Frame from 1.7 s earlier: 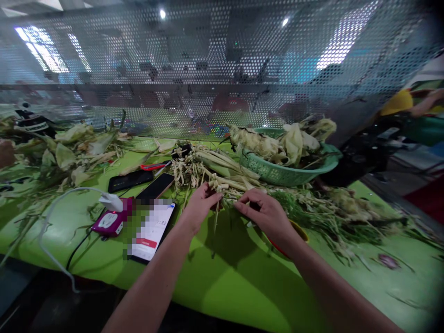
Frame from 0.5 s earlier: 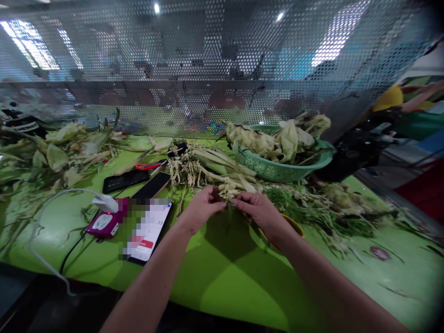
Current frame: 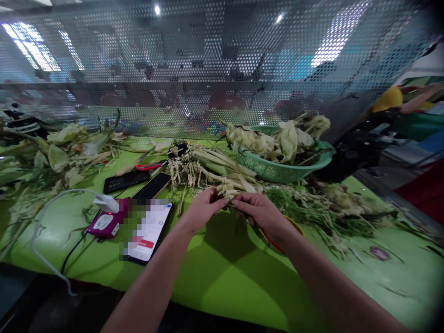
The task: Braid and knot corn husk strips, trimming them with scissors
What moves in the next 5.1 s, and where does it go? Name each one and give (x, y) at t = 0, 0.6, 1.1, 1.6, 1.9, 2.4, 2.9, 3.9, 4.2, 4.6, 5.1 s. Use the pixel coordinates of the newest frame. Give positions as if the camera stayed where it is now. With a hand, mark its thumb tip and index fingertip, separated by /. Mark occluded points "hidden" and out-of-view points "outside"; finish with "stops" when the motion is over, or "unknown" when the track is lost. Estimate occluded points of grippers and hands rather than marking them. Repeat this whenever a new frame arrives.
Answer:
small braided corn husk piece: (228, 192) (227, 194) (227, 192) (224, 188) (220, 188) (201, 178) (224, 189) (232, 194) stops
left hand: (231, 200)/(229, 195) (230, 205)/(227, 201) (230, 200)/(225, 204) (221, 192)/(217, 196) (222, 192)/(217, 196) (211, 184)/(205, 188) (227, 194)/(222, 200) (227, 202)/(227, 205) (226, 198)/(227, 198) (224, 207)/(231, 203) (228, 205)/(231, 206)
right hand: (232, 201)/(232, 208) (232, 202)/(234, 206) (231, 198)/(237, 205) (241, 192)/(243, 188) (230, 204)/(226, 203) (234, 200)/(232, 206) (232, 200)/(232, 201) (231, 201)/(228, 199) (235, 198)/(228, 196) (233, 199)/(231, 199) (234, 199)/(234, 204)

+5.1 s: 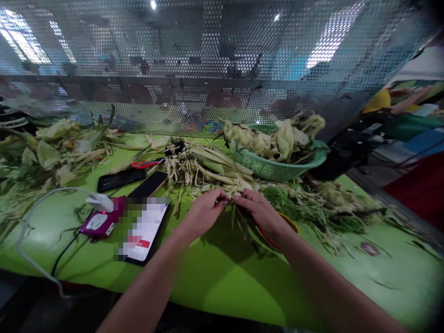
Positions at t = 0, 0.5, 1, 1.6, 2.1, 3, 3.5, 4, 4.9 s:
left hand: (226, 203)/(228, 204) (225, 202)/(227, 204) (223, 198)/(225, 197) (214, 192)/(216, 193) (217, 190)/(222, 185) (230, 199)/(227, 203) (225, 197)/(222, 201) (234, 199)/(232, 201) (231, 194)/(230, 192)
right hand: (231, 197)/(231, 202) (230, 198)/(227, 202) (234, 196)/(229, 199) (231, 204)/(236, 210) unknown

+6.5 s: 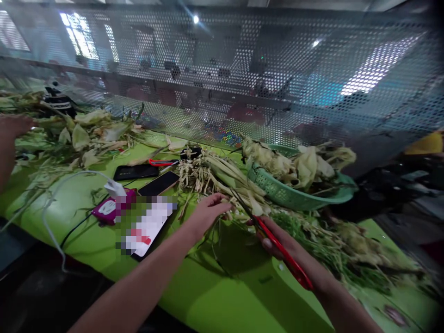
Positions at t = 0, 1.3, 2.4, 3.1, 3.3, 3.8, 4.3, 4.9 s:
small braided corn husk piece: (231, 205) (232, 209) (231, 208) (223, 199) (225, 202) (251, 218) (255, 222) (255, 222)
scissors with red and yellow handles: (265, 229) (265, 233) (264, 234) (260, 232) (255, 241) (256, 246) stops
left hand: (235, 205)/(232, 204) (236, 209)/(233, 205) (232, 209)/(232, 205) (222, 197)/(223, 194) (225, 197)/(224, 193) (253, 222)/(246, 213) (256, 227)/(252, 219) (258, 226)/(255, 221)
right hand: (262, 236)/(250, 216) (261, 238)/(246, 219) (256, 239)/(244, 224) (256, 238)/(251, 227) (260, 245)/(249, 230) (255, 233)/(255, 227) (260, 232)/(256, 239) (260, 232)/(261, 240)

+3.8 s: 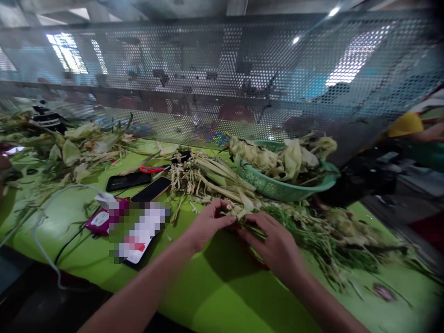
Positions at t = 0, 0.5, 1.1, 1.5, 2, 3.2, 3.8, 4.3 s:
small braided corn husk piece: (237, 213) (241, 217) (242, 217) (238, 216) (209, 193) hidden hidden hidden
left hand: (238, 217)/(233, 208) (241, 221)/(238, 214) (243, 219)/(242, 216) (243, 221)/(241, 219) (216, 195)/(210, 196) (216, 198)/(209, 187) (223, 206)/(218, 197) (230, 211)/(231, 200)
right hand: (243, 227)/(243, 221) (246, 225)/(245, 233) (247, 226)/(249, 233) (242, 226)/(244, 235) (249, 220)/(243, 217) (240, 230)/(240, 238) (242, 225)/(238, 223) (235, 233)/(234, 235)

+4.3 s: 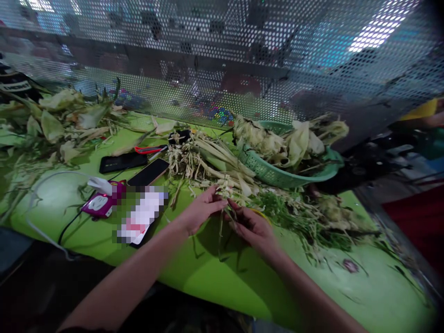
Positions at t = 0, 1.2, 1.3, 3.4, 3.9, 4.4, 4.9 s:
thin green husk trimmings: (225, 216) (226, 196) (227, 197) hidden hidden hidden hidden
wide pale corn husk leaf: hidden hidden hidden (253, 188) (248, 185) (251, 181) (232, 167)
left hand: (231, 202)/(232, 189) (221, 191)/(216, 192) (219, 190)/(215, 191) unknown
right hand: (233, 221)/(231, 221) (243, 211)/(240, 220) (243, 211)/(242, 219) (256, 209)/(252, 208) (251, 207)/(247, 195) (267, 202)/(262, 189) (279, 201)/(263, 184)

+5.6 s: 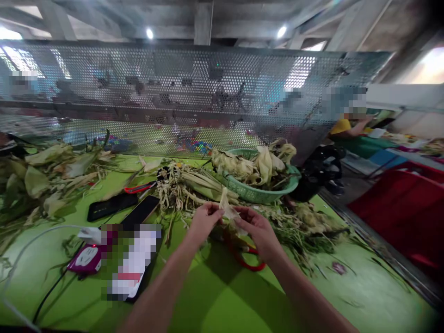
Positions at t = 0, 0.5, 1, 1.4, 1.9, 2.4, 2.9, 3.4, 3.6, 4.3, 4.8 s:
wide pale corn husk leaf: (226, 205) (234, 200) (286, 197) (248, 209) (243, 223) (234, 234) (230, 208) (198, 197) (216, 203) (219, 205) (219, 205)
narrow pale corn husk strip: hidden hidden hidden hidden hidden hidden hidden (294, 245) (246, 225) (224, 226) (218, 218)
left hand: (226, 210)/(223, 213) (197, 202)/(193, 204) unknown
right hand: (234, 218)/(233, 210) (269, 203)/(268, 198) (273, 202)/(272, 202) (239, 219)/(240, 218) (234, 224)/(236, 226) (236, 222)/(237, 228) (256, 215)/(255, 217) (307, 226)/(291, 231) (233, 221)/(234, 222) (227, 226)/(234, 221) (223, 234)/(228, 236)

